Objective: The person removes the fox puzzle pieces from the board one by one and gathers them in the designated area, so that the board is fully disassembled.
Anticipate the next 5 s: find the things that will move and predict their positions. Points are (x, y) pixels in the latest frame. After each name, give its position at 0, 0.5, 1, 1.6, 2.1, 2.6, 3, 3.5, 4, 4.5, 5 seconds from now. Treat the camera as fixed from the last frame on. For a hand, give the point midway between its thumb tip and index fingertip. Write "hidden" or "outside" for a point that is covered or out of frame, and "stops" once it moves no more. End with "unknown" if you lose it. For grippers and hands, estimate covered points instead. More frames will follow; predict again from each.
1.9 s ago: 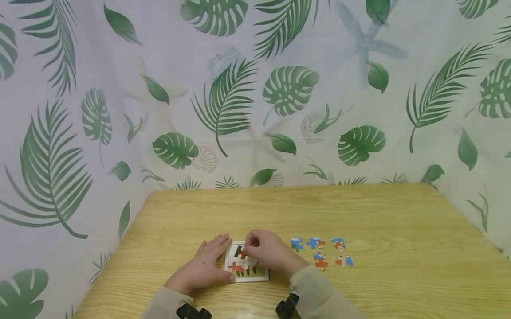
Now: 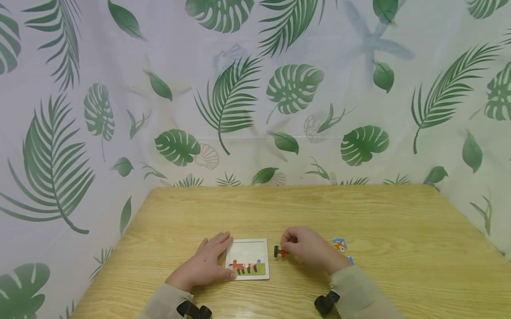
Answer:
orange and dark green puzzle piece: (280, 252) (291, 256) (299, 258) (301, 259) stops
right hand: (288, 238) (298, 241) (305, 243) (307, 246) (306, 246) (306, 247) (306, 247) (306, 244) (305, 241) (300, 241) (292, 244)

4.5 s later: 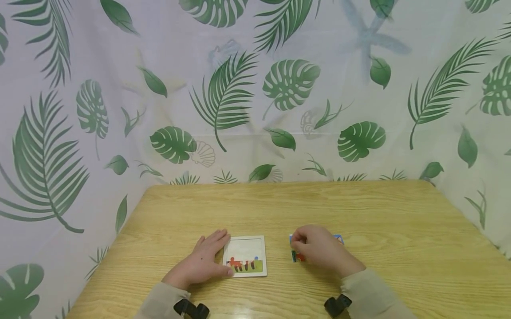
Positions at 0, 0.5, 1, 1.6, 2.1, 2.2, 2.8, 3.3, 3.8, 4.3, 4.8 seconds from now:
light green corner puzzle piece: (256, 265) (256, 265) (256, 265) (256, 265) (258, 266) (258, 266) (258, 265) (258, 270) (258, 269) (262, 265) (282, 261)
right hand: (297, 238) (290, 241) (272, 244) (266, 253) (265, 255) (265, 255) (266, 253) (266, 252) (267, 251) (270, 245) (287, 242)

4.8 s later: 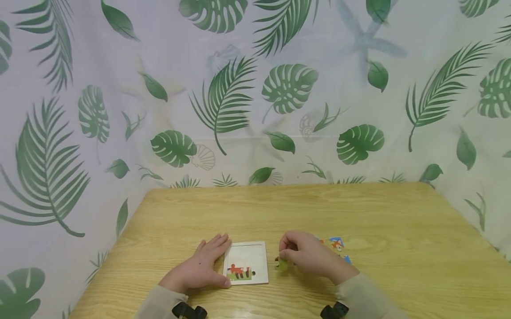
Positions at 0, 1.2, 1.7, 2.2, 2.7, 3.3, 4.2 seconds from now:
light green corner puzzle piece: (282, 263) (331, 265) (345, 273) (352, 276) stops
right hand: (287, 245) (331, 246) (344, 252) (349, 258) stops

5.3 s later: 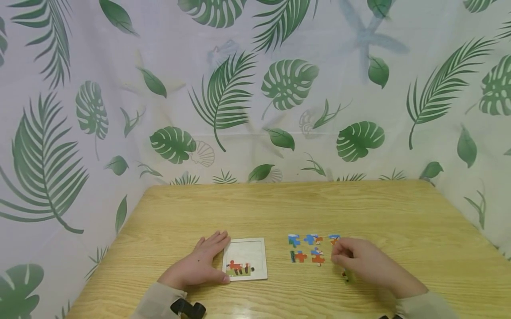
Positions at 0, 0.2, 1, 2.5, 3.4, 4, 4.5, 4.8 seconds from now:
right hand: (333, 250) (328, 250) (300, 248) (262, 252) (256, 259) stops

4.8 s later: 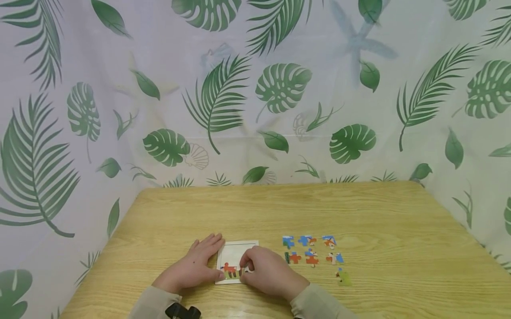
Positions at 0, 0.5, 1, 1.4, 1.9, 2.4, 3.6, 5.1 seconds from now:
fox legs puzzle piece: (237, 274) (238, 273) (236, 273) (237, 272) (245, 265) (268, 260) (313, 274) (315, 276)
right hand: (250, 264) (250, 261) (249, 265) (250, 261) (258, 253) (280, 249) (318, 259) (320, 263)

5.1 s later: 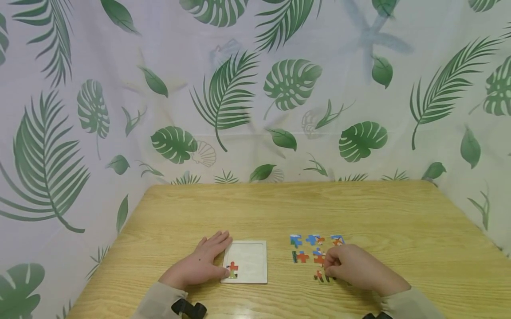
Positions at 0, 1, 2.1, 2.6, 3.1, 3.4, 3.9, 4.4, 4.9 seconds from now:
right hand: (328, 263) (327, 263) (322, 251) (311, 243) (287, 242) (275, 244) (250, 253) (243, 258) (243, 261)

